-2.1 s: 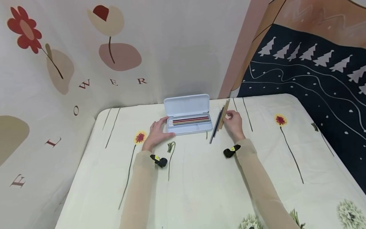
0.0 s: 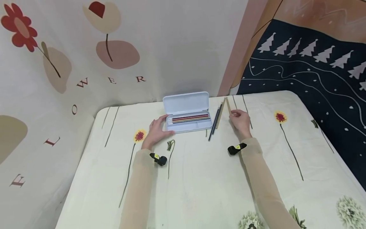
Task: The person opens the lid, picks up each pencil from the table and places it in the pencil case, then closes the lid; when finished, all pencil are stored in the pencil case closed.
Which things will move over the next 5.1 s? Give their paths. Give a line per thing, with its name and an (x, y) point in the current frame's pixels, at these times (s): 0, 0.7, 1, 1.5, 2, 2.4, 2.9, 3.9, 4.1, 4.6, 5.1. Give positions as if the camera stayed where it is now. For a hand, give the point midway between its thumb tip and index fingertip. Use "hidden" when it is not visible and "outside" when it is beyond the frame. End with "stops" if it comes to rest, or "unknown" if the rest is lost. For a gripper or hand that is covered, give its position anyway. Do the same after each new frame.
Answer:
yellow pencil: (230, 111) (228, 111) (226, 112) (223, 113) (218, 115) (213, 115) (207, 117) (196, 116) (192, 116) (188, 119) (188, 119)
right hand: (227, 113) (227, 115) (226, 117) (226, 119) (221, 119) (217, 119) (211, 120) (198, 116) (194, 116) (190, 118) (191, 117)

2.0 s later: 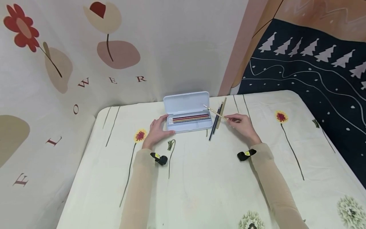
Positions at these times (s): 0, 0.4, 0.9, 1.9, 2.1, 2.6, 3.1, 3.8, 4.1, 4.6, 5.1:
yellow pencil: (218, 114) (213, 115) (208, 117) (196, 116) (192, 116) (188, 118) stops
right hand: (222, 119) (217, 119) (212, 119) (199, 116) (195, 115) (190, 118) (192, 116) (205, 111) (211, 111) (218, 110) (218, 111)

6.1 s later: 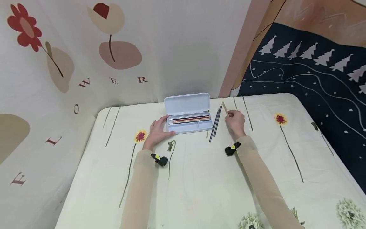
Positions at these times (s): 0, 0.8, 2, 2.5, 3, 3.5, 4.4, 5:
yellow pencil: (228, 115) (233, 116) (230, 117) (219, 117) (210, 117) (199, 116) (189, 120) (189, 120)
right hand: (223, 114) (230, 115) (225, 116) (216, 116) (207, 116) (196, 116) (182, 120) (187, 116)

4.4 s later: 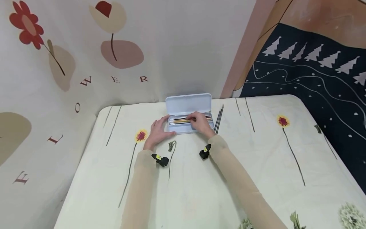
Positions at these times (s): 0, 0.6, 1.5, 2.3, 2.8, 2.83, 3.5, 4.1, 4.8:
dark pencil: (220, 120) (220, 120) (220, 120) (220, 120) (219, 127) (219, 127) (221, 125) (221, 125) (226, 128)
right hand: (183, 120) (188, 116) (211, 117) (216, 121) (216, 122) (216, 122) (216, 122) (218, 122) (227, 124)

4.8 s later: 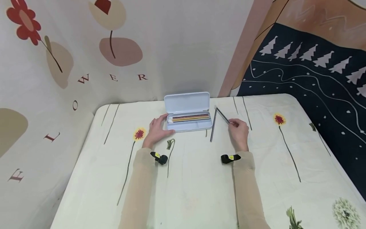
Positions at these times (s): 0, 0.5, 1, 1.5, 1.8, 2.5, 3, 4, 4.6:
dark pencil: (227, 121) (227, 122) (220, 120) (213, 119) (208, 118) (194, 116) (190, 117) stops
right hand: (225, 122) (227, 124) (221, 121) (212, 119) (208, 118) (195, 116) (189, 116) (189, 117) (199, 114)

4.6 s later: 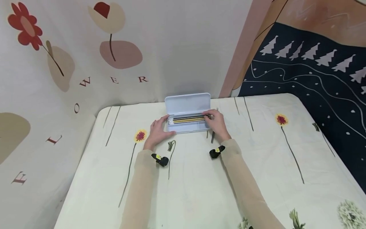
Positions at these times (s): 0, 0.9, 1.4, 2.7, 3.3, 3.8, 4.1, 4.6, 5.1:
dark pencil: (213, 134) (213, 134) (214, 126) (220, 121) (222, 118) (216, 122) (214, 121) (207, 119) (198, 119)
right hand: (199, 115) (211, 119) (212, 120) (216, 119) (218, 115) (211, 119) (209, 119) (203, 118) (193, 118)

